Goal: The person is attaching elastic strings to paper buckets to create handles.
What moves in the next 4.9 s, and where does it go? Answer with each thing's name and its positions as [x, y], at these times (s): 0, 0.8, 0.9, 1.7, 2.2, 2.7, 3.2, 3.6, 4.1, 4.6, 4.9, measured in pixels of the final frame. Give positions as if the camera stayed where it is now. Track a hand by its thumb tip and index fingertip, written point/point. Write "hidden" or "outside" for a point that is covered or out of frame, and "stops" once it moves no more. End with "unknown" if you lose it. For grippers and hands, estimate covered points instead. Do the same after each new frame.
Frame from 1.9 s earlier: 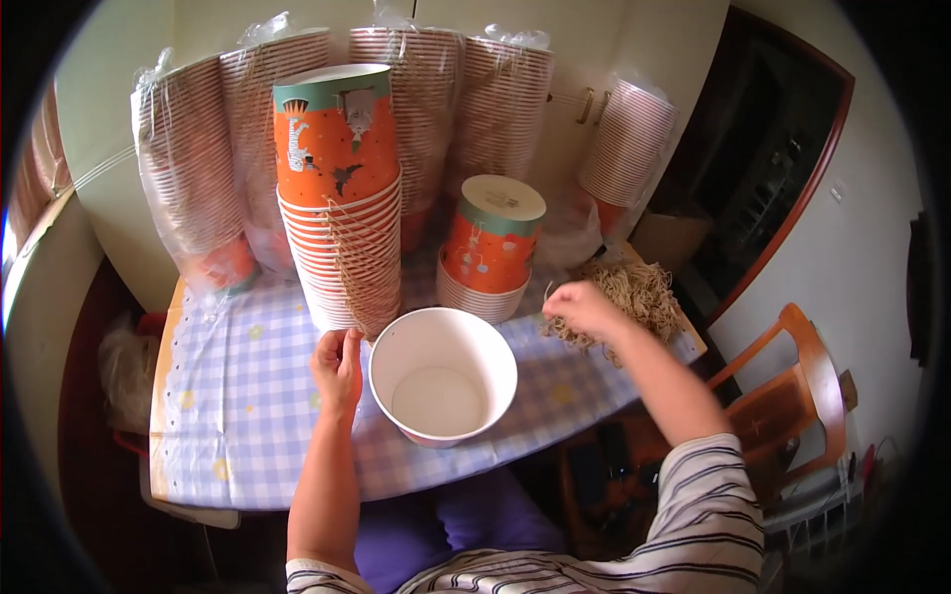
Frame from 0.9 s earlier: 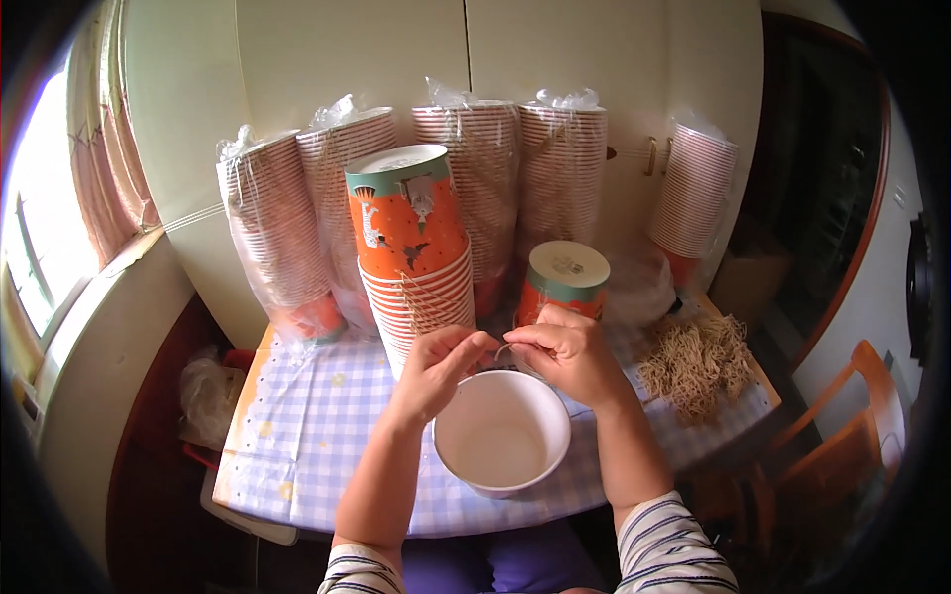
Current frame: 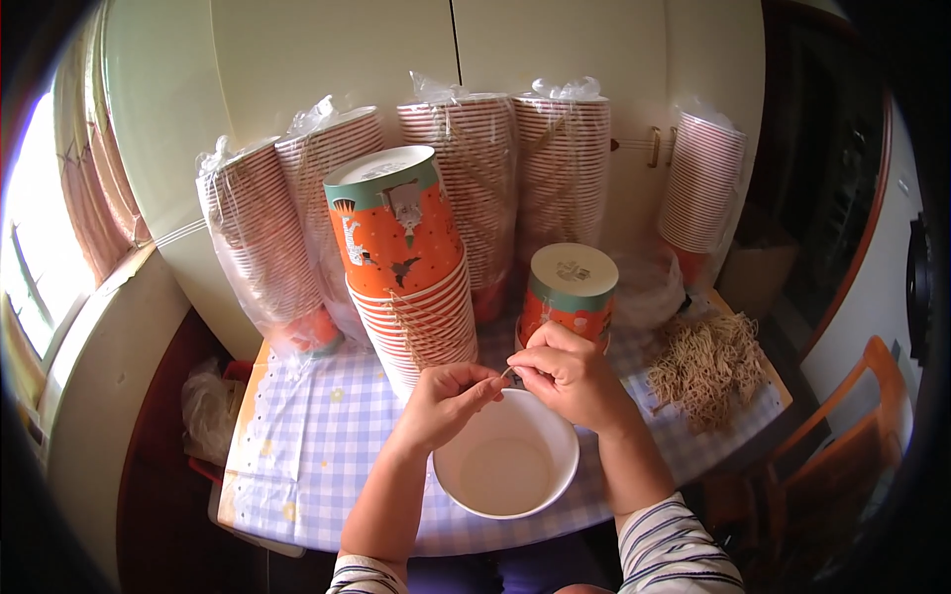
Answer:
orange paper bucket with white interior: [505, 454] [505, 454] [505, 454] [505, 454] [505, 454] [505, 454] [514, 452] [514, 454] [514, 451] [519, 452] [516, 422]
beige elastic string: [508, 371] [504, 384] [503, 384] [505, 400] [502, 408] [500, 418] [476, 403] [474, 402] [468, 405] [475, 458] [491, 478]
left hand: [498, 380]/[503, 383] [493, 386]/[493, 385] [494, 387]/[493, 386] [492, 404]/[487, 401] [492, 413]/[488, 406] [456, 383]/[456, 373] [457, 406]/[466, 401] [458, 407]/[466, 401] [459, 408]/[465, 404] [443, 414]/[453, 424] [442, 433]/[454, 443]
right hand: [523, 369]/[515, 360] [511, 387]/[509, 375] [510, 386]/[510, 375] [513, 407]/[515, 394] [515, 413]/[514, 400] [505, 419]/[505, 415] [481, 408]/[489, 408] [479, 404]/[488, 405] [475, 407]/[482, 404] [476, 562]/[461, 545] [486, 511]/[481, 493]

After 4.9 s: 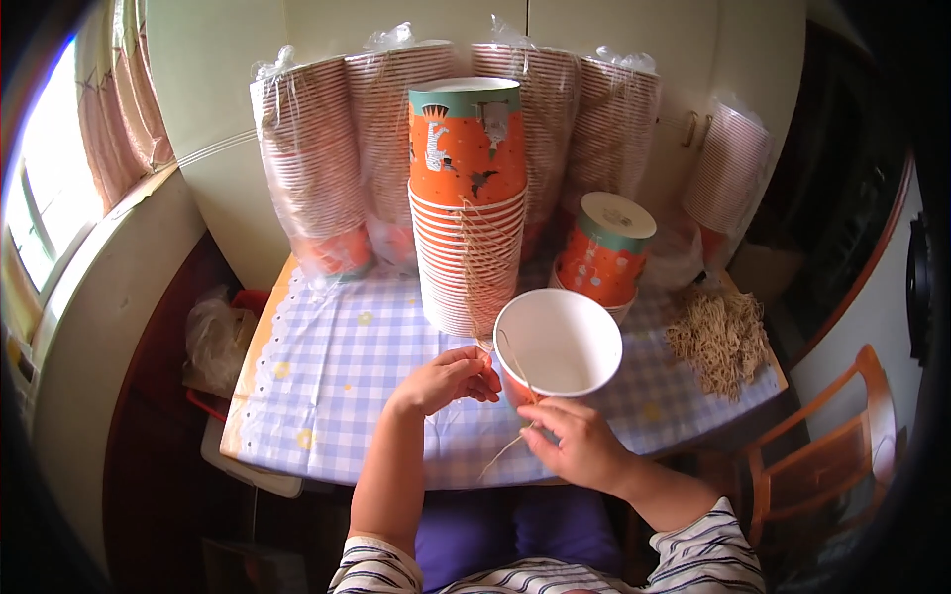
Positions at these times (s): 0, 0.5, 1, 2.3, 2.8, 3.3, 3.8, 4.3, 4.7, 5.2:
orange paper bucket with white interior: [557, 349] [561, 343] [561, 325] [543, 318] [542, 317] [545, 317] stops
beige elastic string: [529, 404] [495, 404] [505, 391] [508, 378] [508, 375] [506, 379] [505, 379] [507, 375] stops
left hand: [481, 357]/[491, 368] [479, 375]/[490, 382] [501, 392]/[506, 397] [502, 377]/[505, 371] [504, 377]/[501, 379] [504, 384]/[503, 385] [506, 383]/[507, 382] [505, 378]/[504, 380] [502, 381]/[501, 369] [506, 382]/[511, 370]
right hand: [525, 435]/[523, 416] [483, 421]/[480, 420] [504, 391]/[512, 389] [515, 391]/[519, 383] [515, 382]/[521, 369] [517, 378]/[519, 372] [515, 380]/[509, 376] [515, 374]/[506, 369] [522, 370]/[512, 367] [524, 372]/[515, 368]

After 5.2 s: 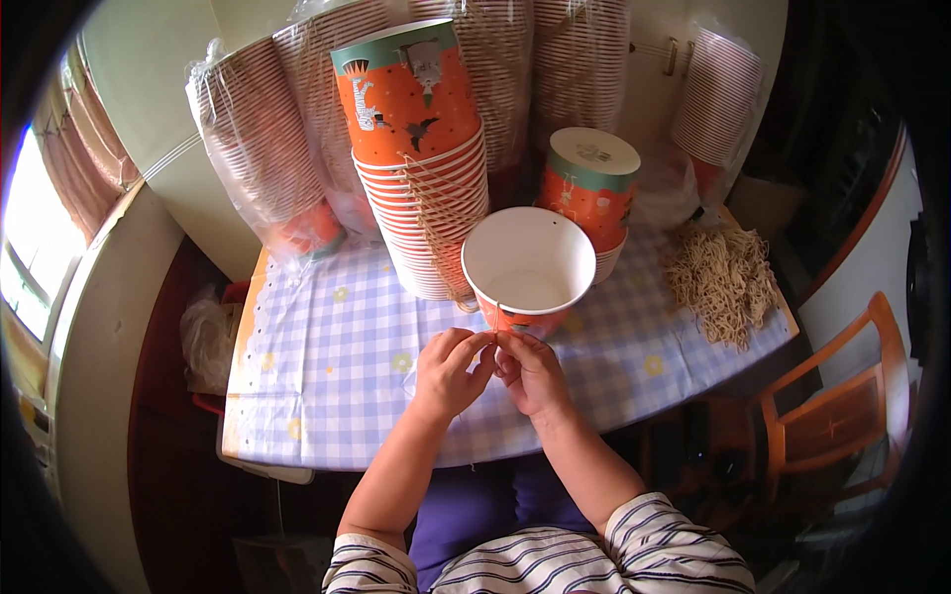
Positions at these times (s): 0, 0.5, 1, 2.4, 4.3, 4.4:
beige elastic string: [493, 339] [490, 340] [490, 340] [483, 348] [494, 367] [493, 367]
left hand: [487, 347]/[490, 336] [479, 344]/[478, 341] [475, 340]/[474, 341] [474, 347]/[477, 348] [492, 401]/[486, 401] [492, 401]/[486, 401]
right hand: [507, 334]/[497, 332] [500, 331]/[487, 329] [504, 332]/[497, 332] [501, 337]/[502, 340] [497, 309]/[488, 305] [497, 308]/[488, 304]

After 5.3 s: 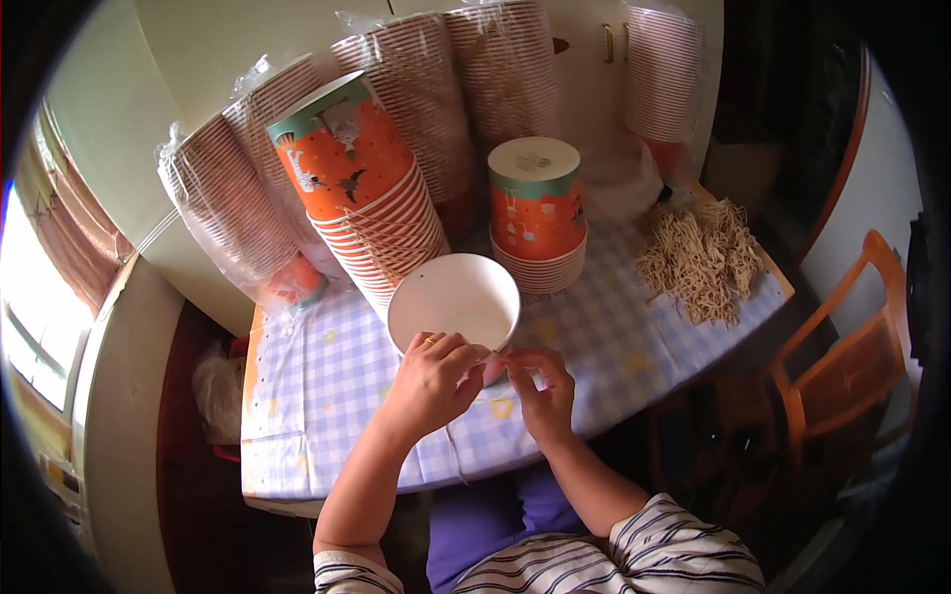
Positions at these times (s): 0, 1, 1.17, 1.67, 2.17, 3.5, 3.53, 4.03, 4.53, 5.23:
beige elastic string: [453, 416] [466, 396] [464, 403] [465, 409] [464, 409] [532, 427] [527, 435] [580, 423] [505, 428] [490, 416]
left hand: [475, 366]/[483, 356] [481, 361]/[480, 347] [482, 363]/[486, 326] [484, 360]/[499, 330] [480, 361]/[489, 329] [496, 497]/[475, 475] [506, 498]/[484, 471] [484, 513]/[497, 512] [477, 472]/[489, 483] [450, 451]/[475, 463]
right hand: [507, 367]/[510, 362] [491, 362]/[488, 363] [490, 363]/[487, 363] [490, 364]/[484, 363] [490, 365]/[483, 363] [549, 398]/[537, 398] [542, 417]/[529, 417] [595, 361]/[583, 368] [509, 462]/[500, 415] [484, 454]/[477, 447]

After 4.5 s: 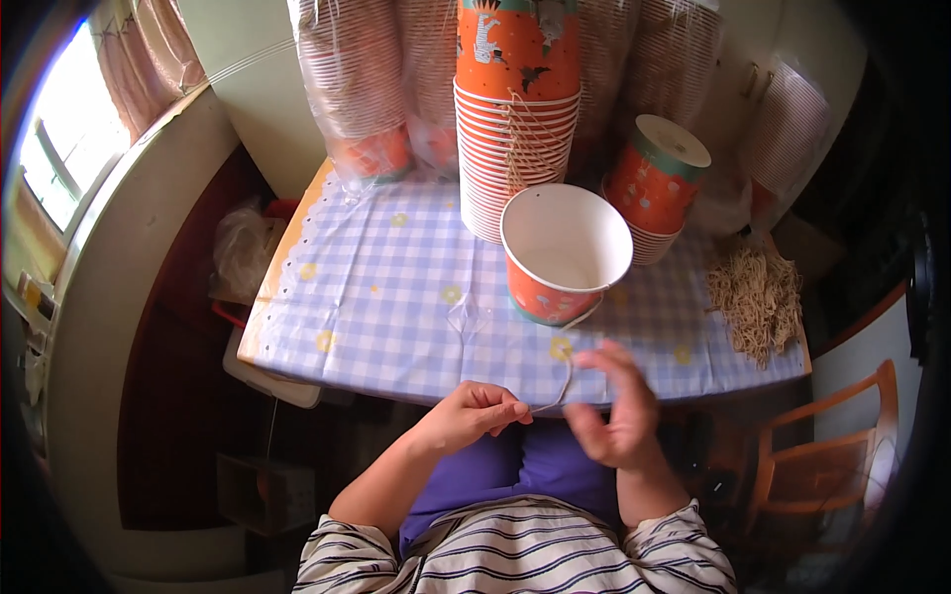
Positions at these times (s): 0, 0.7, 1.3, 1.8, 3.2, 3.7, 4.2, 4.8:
orange paper bucket with white interior: [563, 252] [563, 252] [563, 252] [563, 252] [563, 252] [560, 255] [588, 297] [589, 296]
beige elastic string: [568, 368] [563, 350] [565, 352] [564, 346] [594, 356] [606, 254] [600, 254] [583, 264]
left hand: [525, 404]/[528, 420] [505, 374]/[522, 394] [523, 396]/[526, 403] [526, 405]/[523, 400] [446, 427]/[422, 435] [507, 212]/[499, 194] [512, 273]/[519, 275] [519, 274]/[520, 277]
right hand: [576, 401]/[593, 349] [541, 387]/[539, 377] [528, 409]/[519, 382] [540, 399]/[541, 390] [630, 302]/[633, 305] [602, 230]/[603, 230] [591, 252]/[588, 249] [548, 266]/[547, 271]

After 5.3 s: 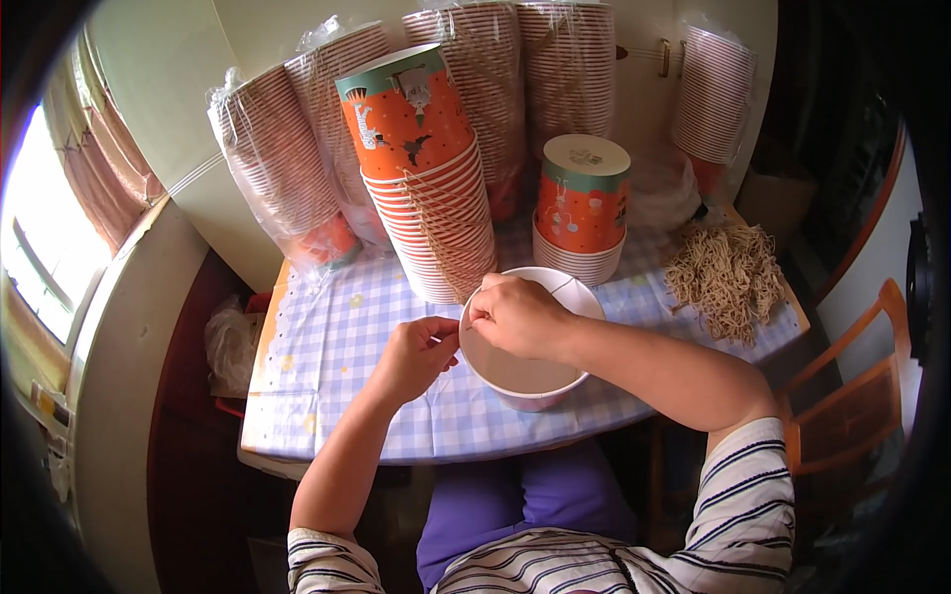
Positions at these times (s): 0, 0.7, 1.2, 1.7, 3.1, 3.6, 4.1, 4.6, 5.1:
orange paper bucket with white interior: [530, 339] [522, 351] [509, 330] [509, 334] [508, 339] [507, 338] [511, 333] [474, 326] [486, 322]
beige elastic string: [513, 312] [497, 348] [508, 366] [497, 346] [480, 365] [485, 346] [488, 349] [452, 341] [467, 333]
left hand: [461, 335]/[465, 333] [452, 365]/[458, 372] [459, 397]/[466, 402] [448, 399]/[456, 402] [468, 397]/[466, 390] [472, 399]/[467, 391] [468, 407]/[459, 401] [462, 401]/[455, 396] [477, 400]/[470, 393]
right hand: [480, 320]/[480, 322] [473, 380]/[490, 352] [539, 386]/[527, 361] [505, 369]/[488, 359] [488, 386]/[473, 380] [498, 397]/[500, 387] [502, 412]/[498, 402] [486, 401]/[488, 393] [497, 398]/[499, 391]

